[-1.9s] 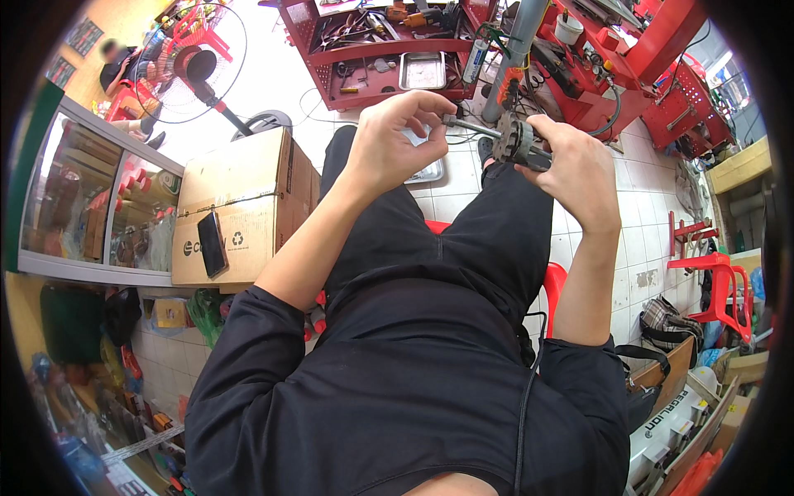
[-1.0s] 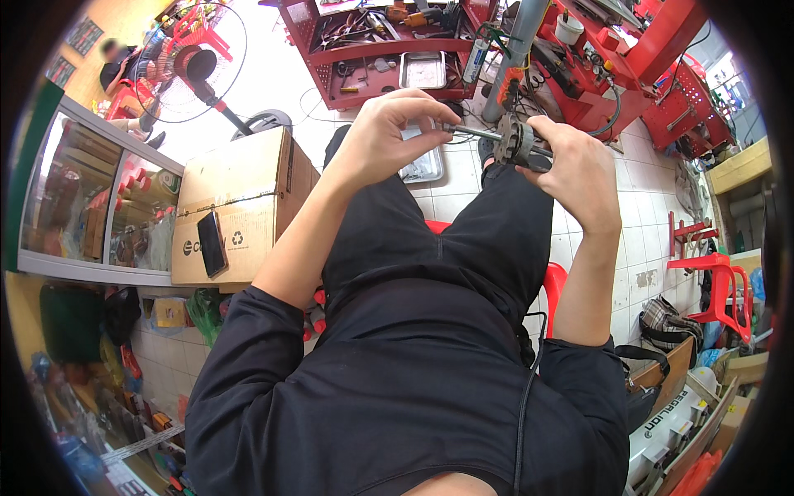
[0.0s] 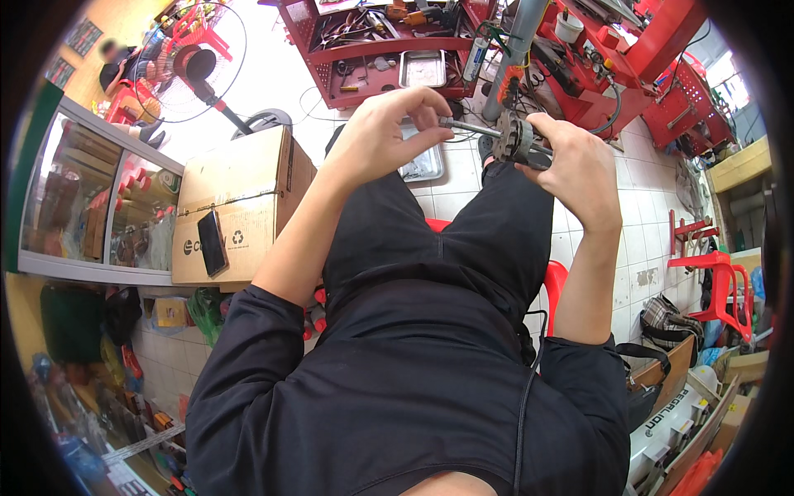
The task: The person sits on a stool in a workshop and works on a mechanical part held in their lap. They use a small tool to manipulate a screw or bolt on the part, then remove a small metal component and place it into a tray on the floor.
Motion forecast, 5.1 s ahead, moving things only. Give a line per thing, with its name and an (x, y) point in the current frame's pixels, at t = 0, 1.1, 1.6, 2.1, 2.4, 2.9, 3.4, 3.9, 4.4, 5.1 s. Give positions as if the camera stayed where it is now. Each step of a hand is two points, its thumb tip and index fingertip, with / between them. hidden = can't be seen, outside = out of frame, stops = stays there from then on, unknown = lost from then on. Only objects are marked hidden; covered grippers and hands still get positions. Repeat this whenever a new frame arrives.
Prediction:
left hand: (445, 113)/(438, 119) (444, 120)/(440, 117) (447, 135)/(447, 115) (442, 145)/(435, 136) (439, 134)/(432, 125) (449, 133)/(443, 117) (440, 135)/(431, 125) (445, 134)/(441, 113) (440, 132)/(434, 117) (439, 131)/(434, 112)

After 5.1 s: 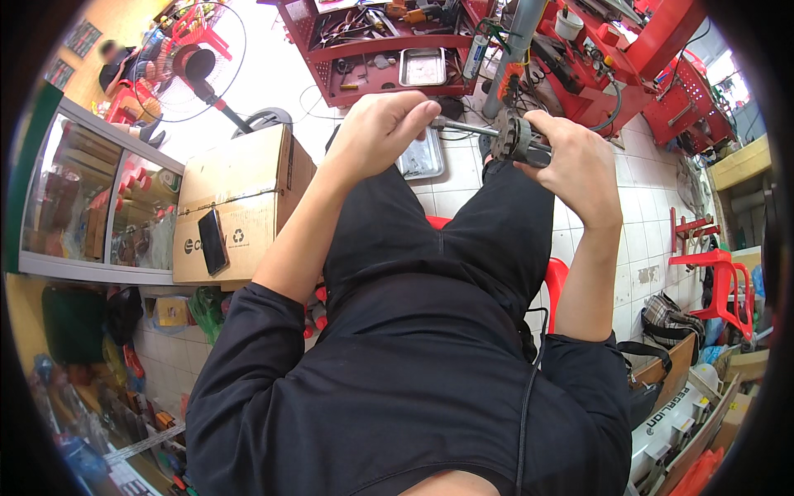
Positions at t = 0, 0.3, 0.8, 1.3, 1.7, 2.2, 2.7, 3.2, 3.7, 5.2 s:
metal sprocket assembly with dark housing: (516, 138) (517, 137) (517, 137) (518, 136) (519, 135) (519, 135) (520, 136) (520, 135) (521, 136) (491, 156)
long silver bolt: (466, 126) (468, 124) (468, 123) (468, 122) (468, 120) (469, 122) (468, 122) (469, 121) (470, 122) (440, 149)
left hand: (438, 128)/(433, 109) (440, 124)/(433, 109) (436, 131)/(433, 113) (439, 123)/(437, 108) (438, 122)/(435, 106) (441, 128)/(436, 109) (437, 124)/(434, 111) (428, 127)/(423, 111) (435, 116)/(434, 109) (371, 79)/(450, 85)
right hand: (528, 156)/(533, 122) (529, 156)/(534, 122) (530, 155)/(534, 121) (529, 155)/(535, 121) (531, 155)/(536, 120) (531, 154)/(537, 119) (532, 154)/(536, 120) (532, 155)/(538, 120) (533, 155)/(539, 120) (512, 172)/(512, 137)

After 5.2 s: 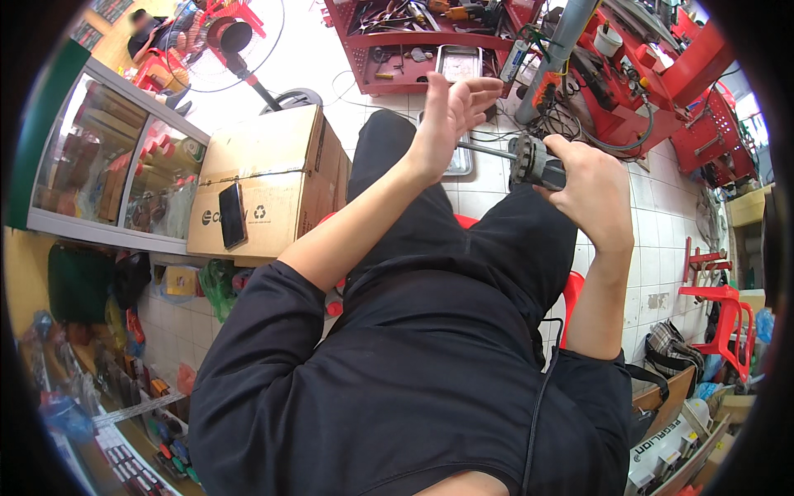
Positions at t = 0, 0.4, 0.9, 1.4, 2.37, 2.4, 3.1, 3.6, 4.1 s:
metal sprocket assembly with dark housing: (531, 162) (524, 159) (523, 154) (508, 129) (496, 146) (495, 146) (482, 126) (477, 122) (474, 119)
long silver bolt: (484, 149) (483, 148) (480, 147) (499, 75) (527, 160) (524, 158) (512, 144) (509, 141) (507, 139)
left hand: (426, 68)/(499, 86) (452, 75)/(509, 106) (454, 71)/(501, 110) (528, 188)/(523, 109) (504, 162)/(507, 125) (503, 161)/(506, 124) (486, 131)/(492, 100) (479, 127)/(484, 96) (475, 122)/(485, 93)
right hand: (549, 181)/(554, 146) (542, 174)/(547, 148) (543, 166)/(546, 138) (486, 173)/(503, 119) (518, 180)/(565, 196) (519, 175)/(563, 195) (538, 156)/(562, 175) (531, 169)/(554, 170) (529, 166)/(550, 173)

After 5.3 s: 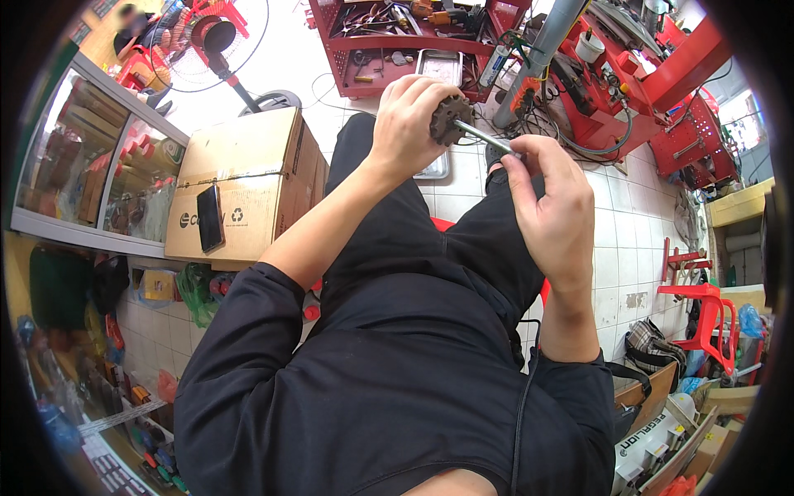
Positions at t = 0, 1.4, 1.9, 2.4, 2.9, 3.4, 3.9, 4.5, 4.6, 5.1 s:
metal sprocket assembly with dark housing: (449, 119) (447, 119) (452, 125) (462, 137) (489, 170) (502, 162) (518, 176) (499, 182) stops
long silver bolt: (486, 139) (487, 139) (484, 143) (501, 142) (517, 148) (526, 144) (543, 150) (526, 156) stops
left hand: (454, 130)/(459, 95) (453, 129)/(457, 96) (454, 131)/(461, 101) (464, 157)/(474, 118) (477, 194)/(503, 151) (480, 132)/(464, 94) (501, 192)/(503, 124) (516, 217)/(509, 171) (512, 213)/(509, 173) (505, 211)/(501, 182)
right hand: (508, 166)/(518, 147) (498, 162)/(525, 172) (502, 160)/(527, 168) (522, 151)/(532, 148) (527, 133)/(522, 122) (532, 132)/(535, 120) (549, 132)/(553, 117) (533, 141)/(538, 123) (531, 142)/(534, 122) (533, 130)/(535, 122)

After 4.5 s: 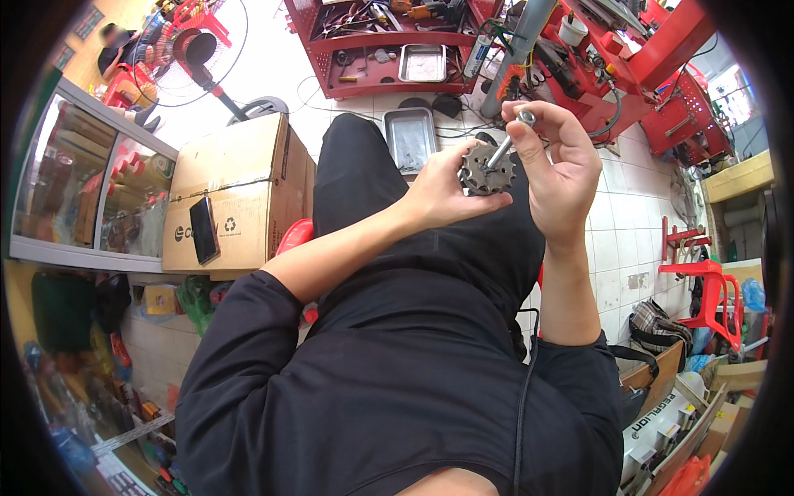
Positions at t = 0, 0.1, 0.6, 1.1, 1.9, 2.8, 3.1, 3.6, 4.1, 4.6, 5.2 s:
metal sprocket assembly with dark housing: (485, 171) (485, 172) (480, 171) (481, 187) (481, 189) (480, 187) (483, 188) (484, 191) (482, 189) (470, 170) (473, 173)
long silver bolt: (507, 143) (507, 144) (504, 143) (506, 135) (503, 134) (502, 134) (505, 139) (506, 135) (506, 134) (497, 156) (497, 152)
left hand: (505, 206)/(494, 160) (500, 202)/(494, 162) (493, 200)/(487, 172) (500, 202)/(498, 194) (501, 201)/(497, 198) (500, 200)/(496, 196) (504, 202)/(498, 199) (506, 200)/(499, 197) (503, 205)/(497, 197) (493, 195)/(488, 149) (495, 202)/(491, 147)
right hand: (512, 126)/(517, 108) (511, 127)/(512, 107) (512, 115)/(515, 107) (521, 103)/(506, 100) (519, 105)/(508, 108) (516, 103)/(509, 108) (523, 101)/(503, 102) (527, 102)/(512, 107) (527, 100)/(511, 101) (489, 166)/(509, 119) (523, 141)/(504, 116)

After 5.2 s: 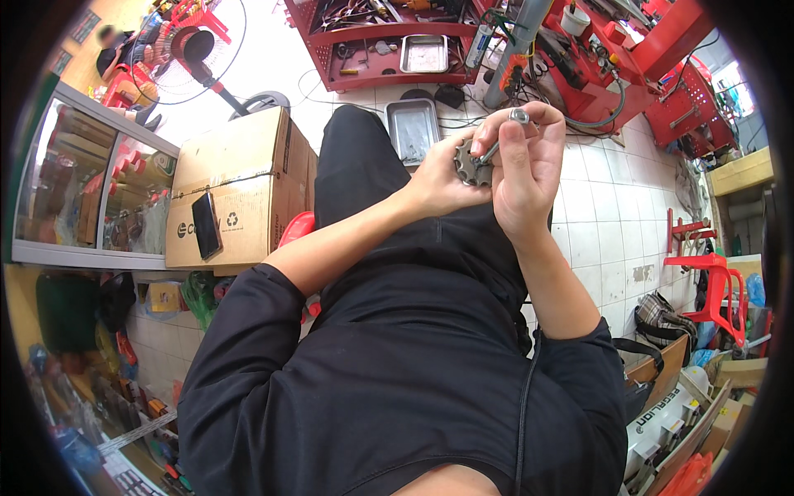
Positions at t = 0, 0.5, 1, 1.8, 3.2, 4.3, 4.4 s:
right hand: (525, 128)/(505, 104) (519, 118)/(509, 97) (505, 116)/(505, 86) (524, 110)/(506, 92) (527, 113)/(512, 91) (529, 120)/(500, 98) (526, 118)/(499, 99)

